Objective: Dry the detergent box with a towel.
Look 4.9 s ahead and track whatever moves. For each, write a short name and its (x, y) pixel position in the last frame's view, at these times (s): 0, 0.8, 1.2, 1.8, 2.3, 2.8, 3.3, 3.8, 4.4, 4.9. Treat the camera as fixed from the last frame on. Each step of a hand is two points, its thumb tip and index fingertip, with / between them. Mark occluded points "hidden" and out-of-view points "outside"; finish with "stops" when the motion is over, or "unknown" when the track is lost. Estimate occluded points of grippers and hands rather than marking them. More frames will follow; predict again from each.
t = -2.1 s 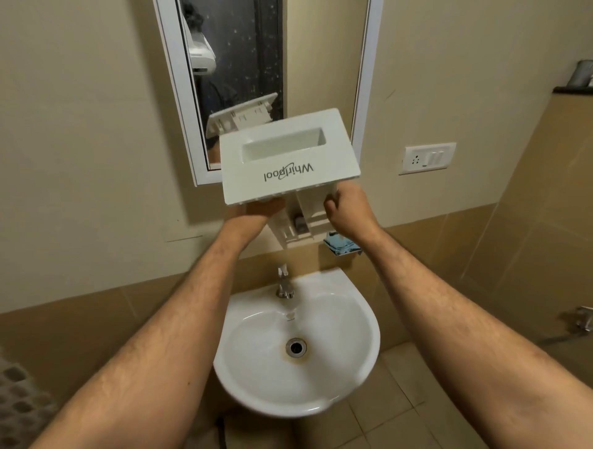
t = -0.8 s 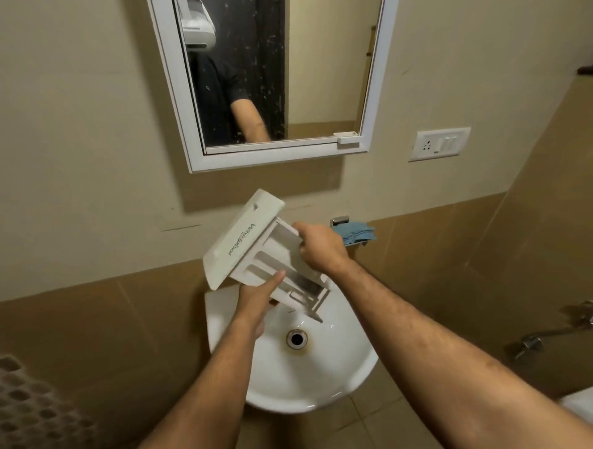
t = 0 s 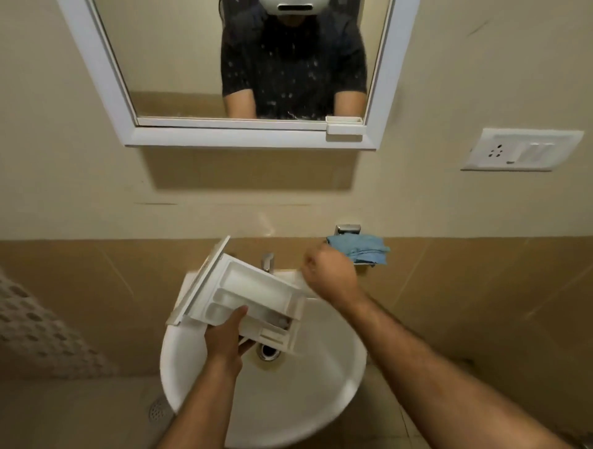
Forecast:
white detergent drawer: (246, 298) (246, 305) (228, 309) outside hidden hidden hidden hidden hidden hidden
blue cloth: (359, 247) (357, 222) (357, 246) outside hidden hidden hidden hidden hidden hidden
left hand: (248, 310)/(240, 308) (246, 313)/(236, 308) (225, 317)/(215, 314) outside unknown
right hand: (306, 262)/(310, 267) (367, 218)/(362, 222) (367, 232)/(367, 223) outside unknown

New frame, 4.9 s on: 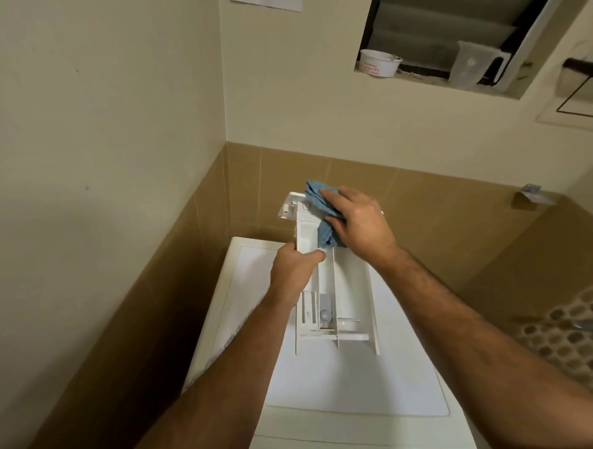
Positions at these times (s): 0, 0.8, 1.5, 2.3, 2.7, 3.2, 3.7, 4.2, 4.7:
white detergent drawer: (334, 270) (331, 270) (334, 278) (337, 278) (349, 296) (348, 295) (339, 286) (334, 290) (335, 297)
blue cloth: (324, 208) (337, 208) (349, 216) (381, 226) (321, 225) (331, 228) (350, 237) (342, 237) (340, 242)
left hand: (325, 251)/(318, 246) (322, 252)/(316, 248) (326, 256)/(319, 252) (323, 252)/(320, 256) (337, 263)/(334, 273) (339, 262)/(334, 270) (330, 254)/(325, 257) (330, 258)/(308, 247) (330, 265)/(312, 251)
right hand: (329, 215)/(327, 194) (353, 215)/(344, 197) (361, 216)/(350, 195) (390, 219)/(398, 212) (332, 244)/(325, 231) (342, 240)/(337, 230) (361, 244)/(353, 230) (350, 253)/(344, 234) (349, 262)/(341, 244)

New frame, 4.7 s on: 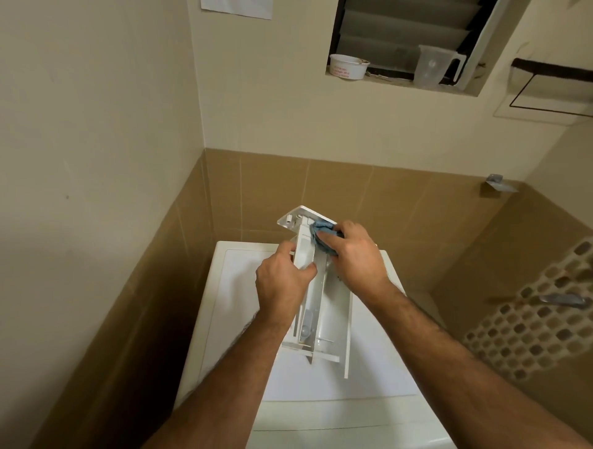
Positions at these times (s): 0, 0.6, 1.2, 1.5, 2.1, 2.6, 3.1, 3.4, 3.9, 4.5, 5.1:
white detergent drawer: (322, 287) (321, 288) (321, 285) (325, 285) (314, 278) (316, 273) (327, 274) (335, 268) (334, 270) (332, 283) (310, 271)
blue cloth: (322, 235) (325, 237) (335, 239) (314, 223) (360, 253) (350, 258) (355, 270) (356, 262) (361, 308) (388, 349) (427, 288)
left hand: (315, 257)/(296, 245) (311, 259)/(288, 241) (312, 257)/(289, 243) (315, 253)/(293, 239) (305, 250)/(281, 239) (306, 245)/(280, 232) (319, 249)/(295, 235) (328, 242)/(304, 228) (329, 243)/(303, 231) (323, 257)/(295, 249) (286, 260)/(266, 260)
right hand: (333, 254)/(324, 236) (333, 251)/(327, 239) (345, 258)/(338, 242) (323, 250)/(316, 233) (367, 248)/(358, 233) (351, 266)/(345, 247) (354, 262)/(365, 249) (361, 242)/(362, 241) (359, 289)/(361, 286) (382, 336)/(383, 331) (420, 271)/(420, 263)

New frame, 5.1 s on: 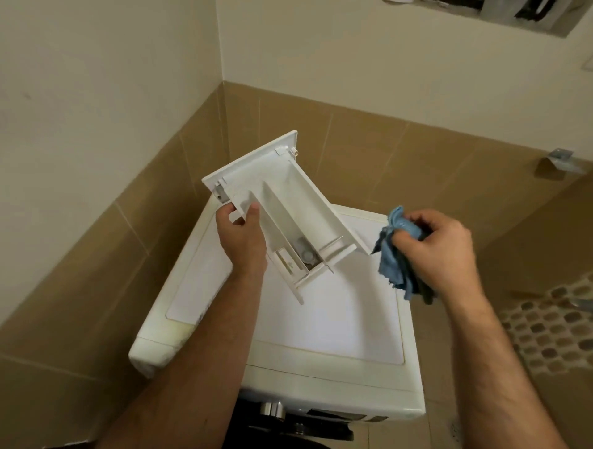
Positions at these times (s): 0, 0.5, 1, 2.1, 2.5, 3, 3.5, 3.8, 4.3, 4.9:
white detergent drawer: (283, 218) (288, 219) (285, 215) (282, 213) (287, 210) (288, 211) (288, 232) (288, 233) (292, 215) (294, 247)
blue cloth: (398, 255) (323, 200) (298, 182) (292, 208) (293, 199) (280, 269) (293, 210) (292, 220) (279, 264) (276, 287)
left hand: (256, 201)/(237, 198) (261, 190)/(249, 185) (258, 193)/(251, 181) (256, 186)/(249, 174) (260, 184)/(256, 168) (265, 184)/(261, 168) (273, 199)/(271, 184) (281, 204)/(275, 189) (277, 195)/(275, 176) (287, 217)/(285, 206)
right hand: (396, 235)/(396, 225) (326, 178)/(339, 174) (302, 215)/(302, 194) (305, 211)/(303, 217) (297, 199)/(297, 190) (285, 256)/(287, 251) (305, 212)/(295, 196) (280, 229)/(294, 215) (267, 255)/(272, 244) (274, 286)/(276, 277)

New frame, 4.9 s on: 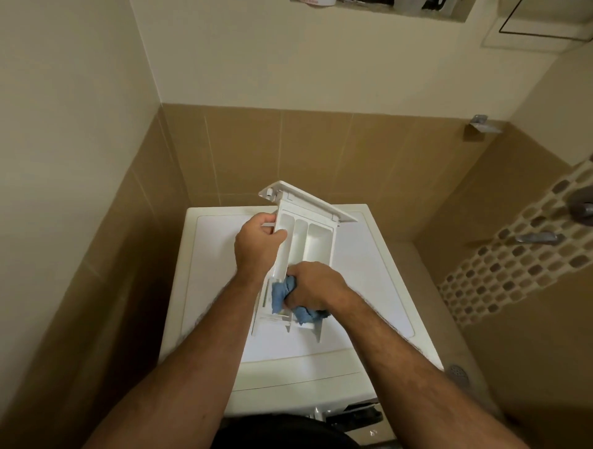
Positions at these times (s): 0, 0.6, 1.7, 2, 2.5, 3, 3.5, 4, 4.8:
white detergent drawer: (298, 257) (304, 249) (311, 251) (315, 260) (309, 280) (305, 275) (301, 285) (306, 266) (304, 248)
blue cloth: (292, 301) (289, 271) (309, 252) (314, 263) (299, 291) (300, 298) (278, 311) (293, 294) (298, 259)
left hand: (284, 230)/(279, 219) (277, 232)/(272, 232) (288, 232)/(282, 230) (293, 240)/(291, 240) (283, 265)/(288, 268) (282, 261)/(285, 251) (295, 259)/(282, 266) (291, 247)/(279, 253) (291, 226)/(278, 234)
right hand: (290, 300)/(289, 292) (288, 279)/(290, 259) (297, 244)/(294, 234) (302, 255)/(300, 253) (290, 283)/(290, 280) (288, 293)/(284, 288) (277, 308)/(272, 295) (287, 284)/(287, 274) (293, 254)/(293, 231)

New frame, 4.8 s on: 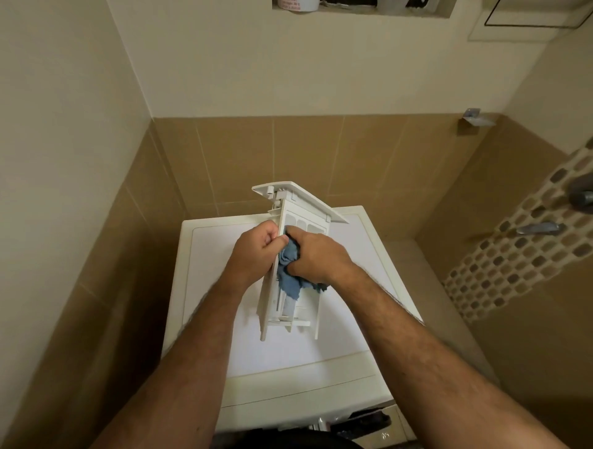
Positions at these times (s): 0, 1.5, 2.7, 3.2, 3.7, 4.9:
white detergent drawer: (296, 257) (286, 228) (282, 229) (297, 225) (295, 223) (279, 224)
blue cloth: (291, 268) (280, 284) (301, 261) (321, 264) (329, 266) (327, 248)
left hand: (282, 236)/(270, 245) (266, 209)/(260, 223) (294, 210)/(285, 223) (273, 222)/(275, 225) (283, 229)/(280, 222) (269, 222)/(262, 231)
right hand: (286, 264)/(285, 241) (272, 304)/(281, 309) (283, 253)/(291, 246) (306, 249)/(313, 244) (314, 253)/(310, 238) (315, 240)/(318, 225)

